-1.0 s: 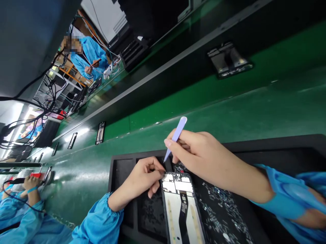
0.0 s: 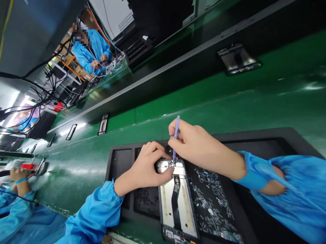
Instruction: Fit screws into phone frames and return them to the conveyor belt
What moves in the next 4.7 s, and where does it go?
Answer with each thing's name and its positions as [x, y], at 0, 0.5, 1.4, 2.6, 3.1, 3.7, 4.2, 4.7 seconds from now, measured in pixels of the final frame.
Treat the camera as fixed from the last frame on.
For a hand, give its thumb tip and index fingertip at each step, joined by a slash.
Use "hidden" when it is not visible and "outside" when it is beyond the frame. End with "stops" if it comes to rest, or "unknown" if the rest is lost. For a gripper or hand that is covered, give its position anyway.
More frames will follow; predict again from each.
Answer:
purple tweezers: [176, 137] [176, 137] [186, 115] [214, 131] [227, 131] [162, 148] [168, 152] [174, 148]
phone frame with black flex cable: [176, 200] [176, 199] [175, 198] [153, 99] stops
phone frame with black flex cable: [103, 124] [103, 124] [103, 124] [114, 112] [120, 127] [179, 199] [182, 193] [179, 191]
left hand: [172, 169]/[172, 161] [179, 168]/[170, 162] [181, 219]/[159, 188] [127, 109]/[119, 106] [127, 130]/[106, 116] [203, 233]/[176, 182] [191, 223]/[181, 184] [183, 210]/[180, 183]
right hand: [173, 141]/[172, 135] [174, 140]/[174, 136] [172, 121]/[172, 120] [202, 137]/[220, 151] [212, 136]/[214, 149] [151, 152]/[156, 158] [153, 156]/[159, 163] [159, 157]/[160, 156]

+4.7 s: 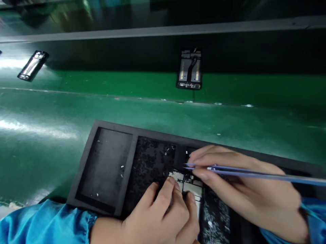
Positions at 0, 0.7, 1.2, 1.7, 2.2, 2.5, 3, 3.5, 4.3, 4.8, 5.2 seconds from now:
purple tweezers: [250, 174] [204, 152] [193, 162] [214, 153] [221, 165] [222, 178] [222, 153] [233, 149] [233, 153] [222, 156] [225, 156]
phone frame with black flex cable: [186, 202] [181, 200] [178, 201] [180, 202] [190, 207] [192, 208] [190, 206] [191, 209] [193, 218] [190, 215] [186, 211]
left hand: [202, 239]/[193, 196] [201, 236]/[191, 196] [192, 220]/[195, 204] [194, 225]/[194, 202] [191, 224]/[185, 186] [192, 226]/[182, 184] [208, 243]/[181, 183] outside/[179, 183] outside/[184, 185] [205, 243]/[185, 185] [193, 231]/[184, 184]
right hand: [193, 170]/[193, 167] [180, 153]/[175, 154] [173, 163]/[165, 161] [183, 156]/[178, 160] [193, 166]/[186, 172] [201, 174]/[186, 178] [204, 156]/[193, 162] [214, 154]/[204, 164] [210, 150]/[224, 154] [204, 155]/[214, 157] [208, 153]/[220, 157]

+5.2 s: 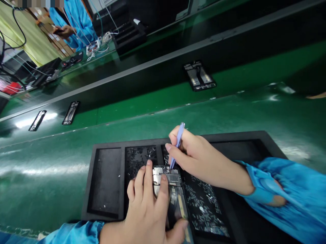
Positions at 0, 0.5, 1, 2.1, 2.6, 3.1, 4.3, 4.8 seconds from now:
purple tweezers: [177, 145] [182, 137] [198, 117] [252, 201] [240, 209] [194, 156] [177, 177] [190, 180]
phone frame with black flex cable: [172, 200] [170, 200] [158, 196] [147, 90] stops
phone frame with black flex cable: [71, 113] [71, 113] [71, 113] [83, 107] [90, 117] [166, 214] [162, 191] [164, 195]
left hand: [183, 218]/[165, 177] [189, 228]/[165, 178] [161, 206]/[128, 179] [88, 107]/[80, 105] [98, 120]/[80, 115] outside/[161, 191] [172, 221]/[176, 201] [187, 243]/[176, 202]
right hand: [167, 146]/[174, 146] [170, 135]/[177, 135] [184, 121]/[183, 127] [241, 193]/[211, 179] [250, 204]/[211, 192] [182, 162]/[177, 171] [165, 173]/[160, 176] [172, 179]/[161, 182]

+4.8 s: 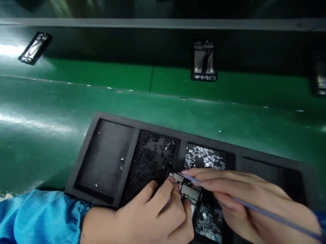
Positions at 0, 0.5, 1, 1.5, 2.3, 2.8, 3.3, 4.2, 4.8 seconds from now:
purple tweezers: [247, 205] [242, 197] [237, 188] [258, 180] [214, 162] [233, 161] [221, 168] [240, 166] [241, 164]
phone frame with black flex cable: [184, 201] [185, 206] [184, 205] [184, 205] [182, 201] [194, 224] [180, 216] [181, 221] [180, 220]
left hand: outside/[187, 204] outside/[190, 202] outside/[191, 203] outside/[189, 202] [179, 214]/[186, 201] [177, 207]/[178, 216] [168, 173]/[170, 169] [177, 175]/[171, 168] [182, 185]/[169, 168]

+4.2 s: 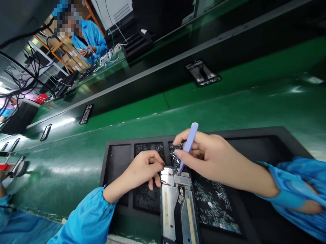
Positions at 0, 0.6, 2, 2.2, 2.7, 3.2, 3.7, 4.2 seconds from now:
purple tweezers: [188, 146] [190, 144] [204, 135] [205, 139] [201, 141] [200, 142] [207, 140] [181, 139]
phone frame with black flex cable: [177, 206] [179, 207] [183, 208] [185, 208] [138, 97] [146, 97] stops
phone frame with black flex cable: [86, 113] [86, 113] [86, 113] [86, 113] [86, 113] [104, 103] [101, 103] [181, 198]
left hand: [166, 169]/[162, 166] [172, 176]/[162, 167] [177, 204]/[150, 171] [188, 223]/[169, 193] [139, 104]/[129, 90] [116, 101]/[110, 97] [103, 111]/[89, 107] [193, 227]/[162, 189]
right hand: [177, 152]/[177, 150] [181, 149]/[188, 146] [189, 143]/[193, 146] [191, 148]/[195, 152] [189, 148]/[196, 158] [189, 149]/[197, 160] [194, 145]/[198, 152] [168, 148]/[176, 156]

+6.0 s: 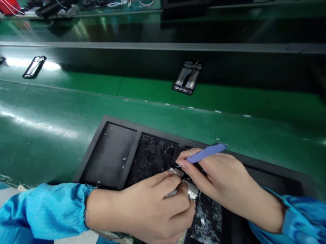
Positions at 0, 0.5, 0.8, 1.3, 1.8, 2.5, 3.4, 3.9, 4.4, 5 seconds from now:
purple tweezers: [202, 155] [206, 157] [204, 168] [231, 153] [194, 147] [184, 149] [214, 152] [211, 156] [211, 159] [208, 149]
phone frame with black flex cable: [184, 197] [183, 197] [182, 197] [183, 196] [184, 194] [179, 194] [181, 199] [182, 202] [188, 206] [189, 205]
left hand: [186, 232]/[192, 203] [186, 230]/[192, 203] [187, 229]/[193, 202] [185, 240]/[198, 208] [175, 241]/[198, 214] [177, 225]/[197, 212] [174, 220]/[202, 211] [175, 226]/[205, 213] [182, 207]/[171, 168] [174, 201]/[172, 168]
right hand: [183, 161]/[181, 164] [182, 164]/[185, 171] [179, 168]/[178, 170] [189, 150]/[183, 150] [175, 148]/[173, 157] [168, 150]/[163, 153] [193, 156]/[183, 162] [194, 159]/[182, 164] [194, 162]/[181, 167] [193, 153]/[184, 160]

